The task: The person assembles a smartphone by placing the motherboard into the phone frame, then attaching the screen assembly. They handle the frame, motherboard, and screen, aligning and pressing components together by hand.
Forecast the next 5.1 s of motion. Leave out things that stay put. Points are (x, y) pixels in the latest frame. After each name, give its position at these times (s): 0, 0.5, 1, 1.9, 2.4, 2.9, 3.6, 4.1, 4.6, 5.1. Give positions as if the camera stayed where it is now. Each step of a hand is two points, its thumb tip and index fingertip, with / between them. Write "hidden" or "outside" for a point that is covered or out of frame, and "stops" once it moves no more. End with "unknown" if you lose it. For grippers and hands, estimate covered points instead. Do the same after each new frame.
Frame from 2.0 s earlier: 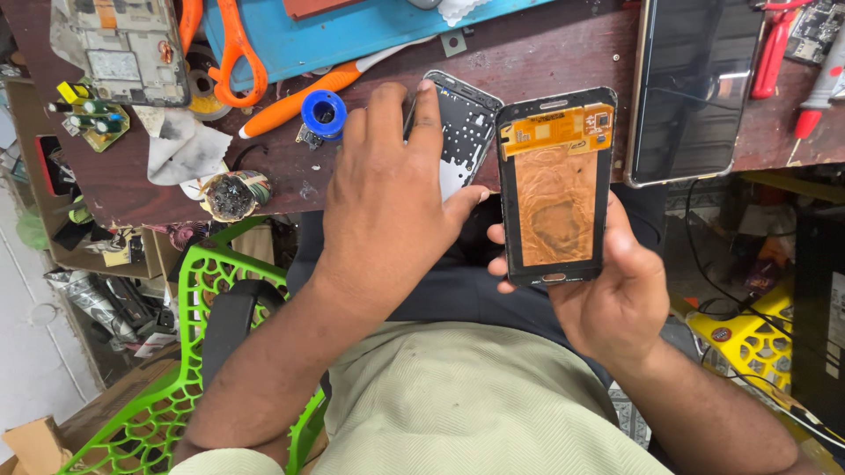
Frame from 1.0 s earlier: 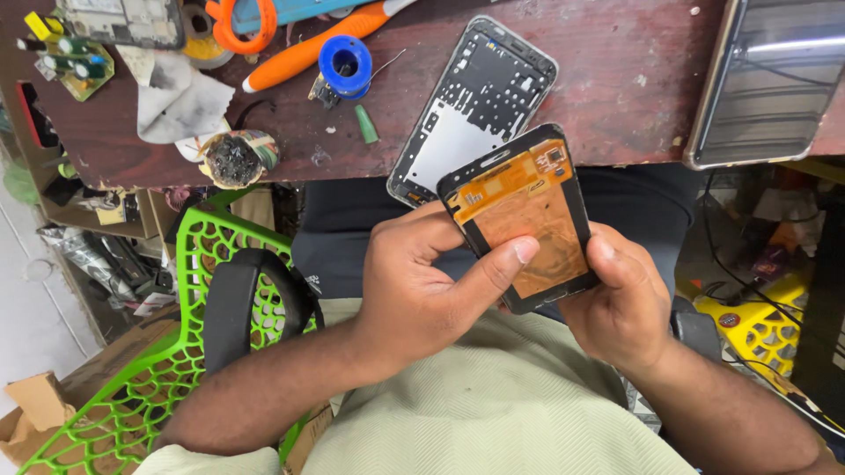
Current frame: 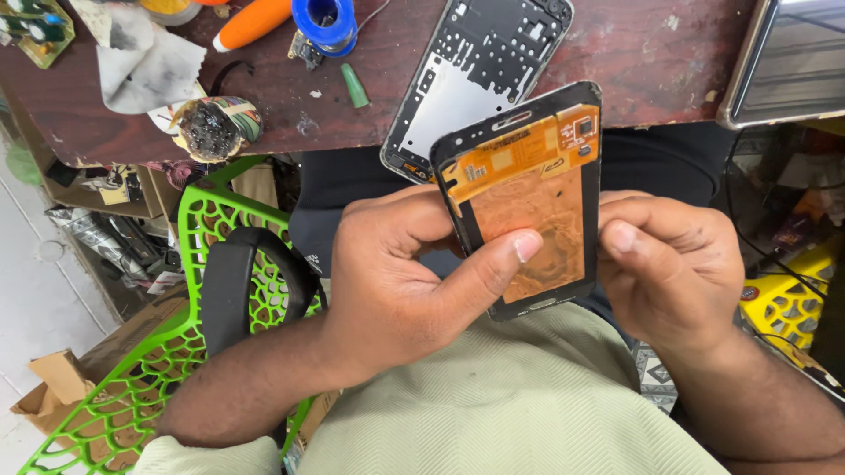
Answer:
phone screen assembly with copper backing: (523, 207) (529, 197) (530, 207) (534, 243) (538, 248) (547, 255) (472, 225) (606, 207) (650, 167) (685, 145)
left hand: (524, 242)/(526, 216) (521, 232)/(523, 219) (515, 235)/(526, 219) (520, 282)/(473, 292) (499, 305)/(495, 293) (514, 293)/(509, 283) (466, 240)/(484, 197) (568, 270)/(586, 214) (530, 215)/(526, 224) (577, 262)/(567, 247)
right hand: (626, 234)/(592, 229) (605, 239)/(589, 236) (608, 257)/(582, 232) (602, 191)/(599, 191) (586, 197)/(582, 190) (608, 199)/(598, 204) outside (665, 265)/(719, 182) (631, 205)/(624, 194) (636, 217)/(634, 195)

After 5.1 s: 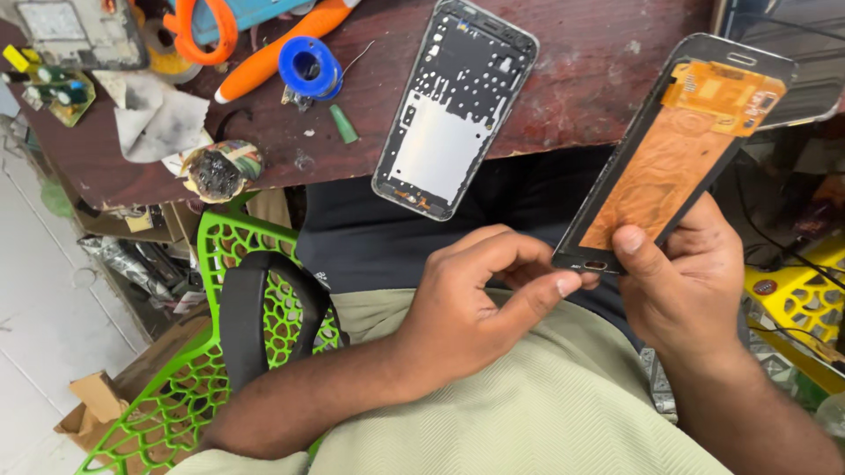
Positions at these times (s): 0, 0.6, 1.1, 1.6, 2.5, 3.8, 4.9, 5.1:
phone screen assembly with copper backing: (671, 158) (688, 159) (632, 203) (601, 215) (557, 246) (561, 306) stops
large working smartphone in a case: (796, 33) (796, 33) (796, 33) (796, 33) (796, 33) (796, 33) outside outside
left hand: (567, 280)/(558, 265) (534, 273)/(536, 249) (549, 254)/(539, 226) (507, 212)/(513, 196) (548, 226)/(542, 195) (570, 283)/(569, 261) (572, 272)/(569, 249) (570, 273)/(569, 252)
right hand: (627, 231)/(625, 209) (636, 232)/(639, 212) (600, 266)/(596, 239) (584, 271)/(573, 237) (561, 300)/(550, 260) (735, 166)/(836, 122) (640, 152)/(824, 75) (638, 148)/(825, 78)

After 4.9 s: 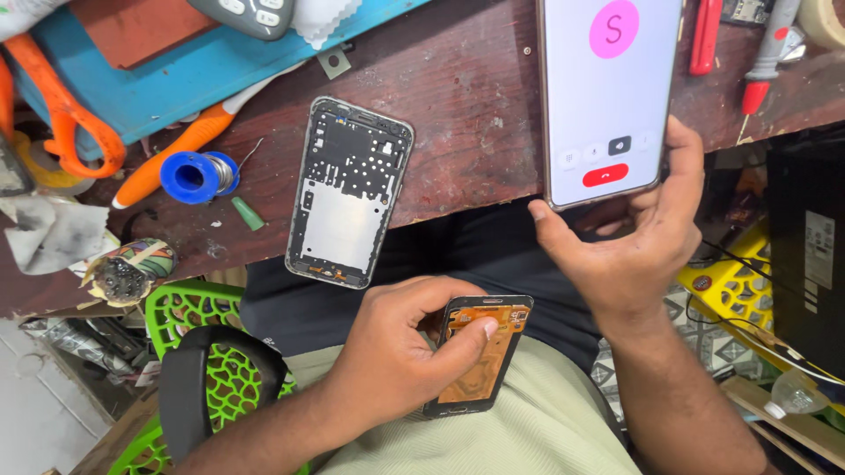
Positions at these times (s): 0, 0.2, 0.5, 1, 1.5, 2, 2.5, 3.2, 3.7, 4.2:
phone screen assembly with copper backing: (478, 354) (475, 355) (469, 355) (458, 366) (453, 376) (456, 359) (411, 331) (432, 324) (435, 339) (434, 330)
large working smartphone in a case: (610, 79) (607, 82) (597, 76) (570, 93) (474, 30) (449, 136) stops
left hand: (486, 325)/(484, 301) (484, 326)/(484, 303) (477, 325)/(479, 303) (466, 335)/(471, 309) (461, 352)/(468, 323) (456, 326)/(463, 308) (397, 317)/(403, 286) (395, 312)/(405, 273) (402, 329)/(412, 282) (390, 342)/(391, 281)
right hand: (537, 200)/(662, 129) (534, 196)/(662, 133) (542, 201)/(678, 142) (531, 214)/(666, 156) (484, 167)/(593, 76) (531, 177)/(642, 61) (563, 264)/(557, 216) (492, 274)/(472, 257) (485, 311)/(476, 294) (489, 306)/(484, 291)

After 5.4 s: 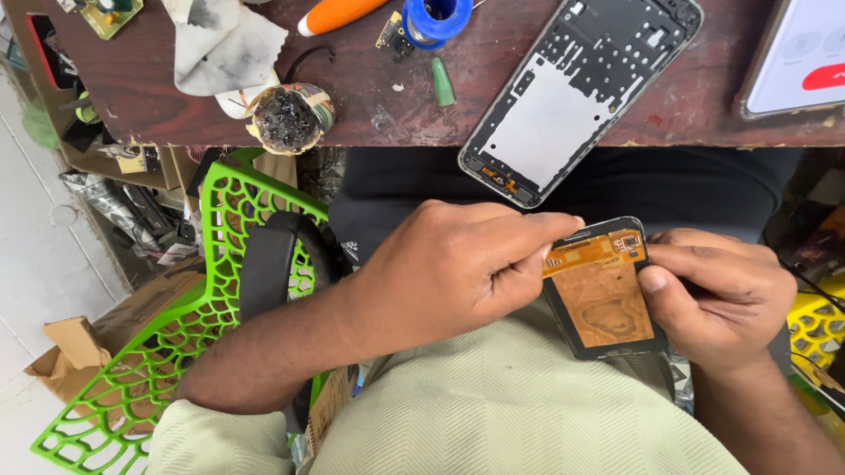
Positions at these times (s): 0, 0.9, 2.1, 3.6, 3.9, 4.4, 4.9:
phone screen assembly with copper backing: (603, 290) (621, 288) (606, 247) (613, 305) (603, 283) (633, 374) (634, 371)
left hand: (542, 258)/(571, 220) (534, 232)/(572, 171) (580, 290)/(582, 269) (559, 278)/(642, 299) (533, 241)/(640, 272) (590, 410)/(650, 382) (607, 430)/(635, 387)
right hand: (649, 264)/(643, 250) (672, 262)/(669, 243) (676, 232)/(659, 204) (563, 267)/(543, 225) (562, 272)/(537, 235) outside (831, 70)/outside

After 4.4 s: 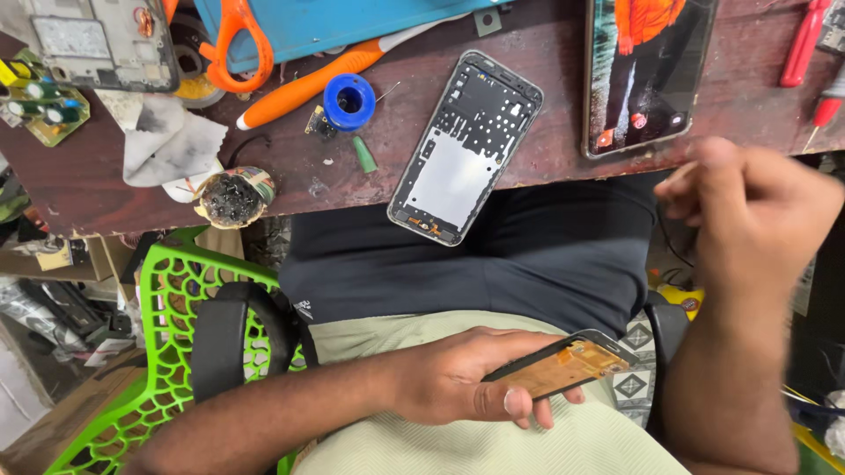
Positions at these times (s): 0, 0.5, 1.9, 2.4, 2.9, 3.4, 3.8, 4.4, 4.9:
phone screen assembly with copper backing: (557, 369) (559, 367) (525, 307) (528, 313) (531, 318) stops
large working smartphone in a case: (647, 53) (647, 53) (647, 53) (647, 53) (647, 53) (647, 53) (647, 53) outside outside
left hand: (522, 403)/(578, 377) (541, 418)/(567, 383) (479, 323)/(553, 285) (483, 331)/(556, 291) (485, 342)/(560, 296) (486, 347)/(560, 299) (489, 350)/(561, 301) (492, 354)/(562, 301) (481, 351)/(558, 299)
right hand: (686, 149)/(687, 181) (645, 119)/(672, 152) (719, 67)/(735, 29) (702, 74)/(687, 47) (704, 84)/(712, 35) (688, 116)/(691, 98) (590, 133)/(773, 34) (739, 75)/outside (790, 100)/outside

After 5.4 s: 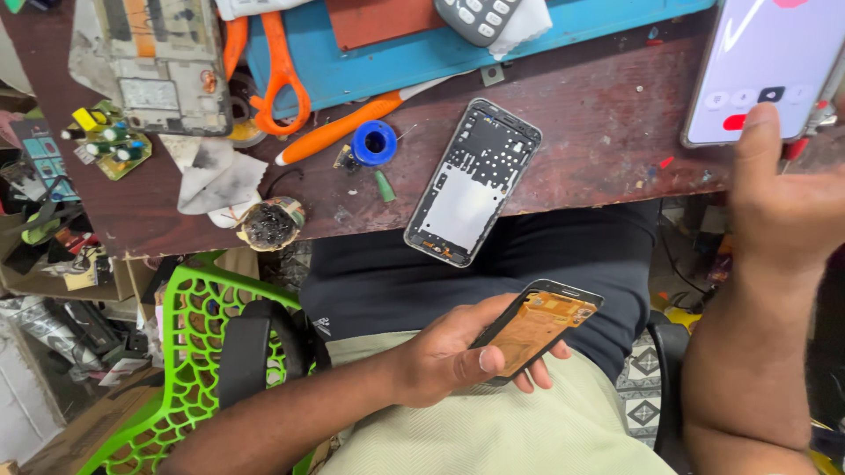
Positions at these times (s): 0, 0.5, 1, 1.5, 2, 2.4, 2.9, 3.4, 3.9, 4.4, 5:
phone screen assembly with copper backing: (536, 330) (538, 349) (537, 361) (527, 351) (226, 256) (228, 250) (247, 239) (252, 241) (260, 233) (266, 230) (277, 231)
large working smartphone in a case: (768, 42) (768, 65) (768, 65) (768, 65) hidden hidden hidden hidden hidden hidden hidden
left hand: (491, 356)/(562, 313) (490, 384)/(568, 331) (491, 403)/(566, 341) (464, 364)/(557, 325) (155, 377)/(256, 213) (206, 332)/(248, 203) (229, 323)/(263, 200) (234, 323)/(271, 201) (238, 314)/(274, 198) (220, 324)/(293, 191) (241, 307)/(326, 190)
right hand: (750, 136)/(774, 100) (632, 63)/(624, 47) (595, 36)/(595, 2) (603, 11)/(631, 43) (600, 70)/(642, 51) (461, 238)/(485, 208) (449, 249)/(461, 213) (430, 255)/(431, 252) (431, 263)/(436, 259) (436, 259)/(440, 260) (462, 270)/(491, 251)

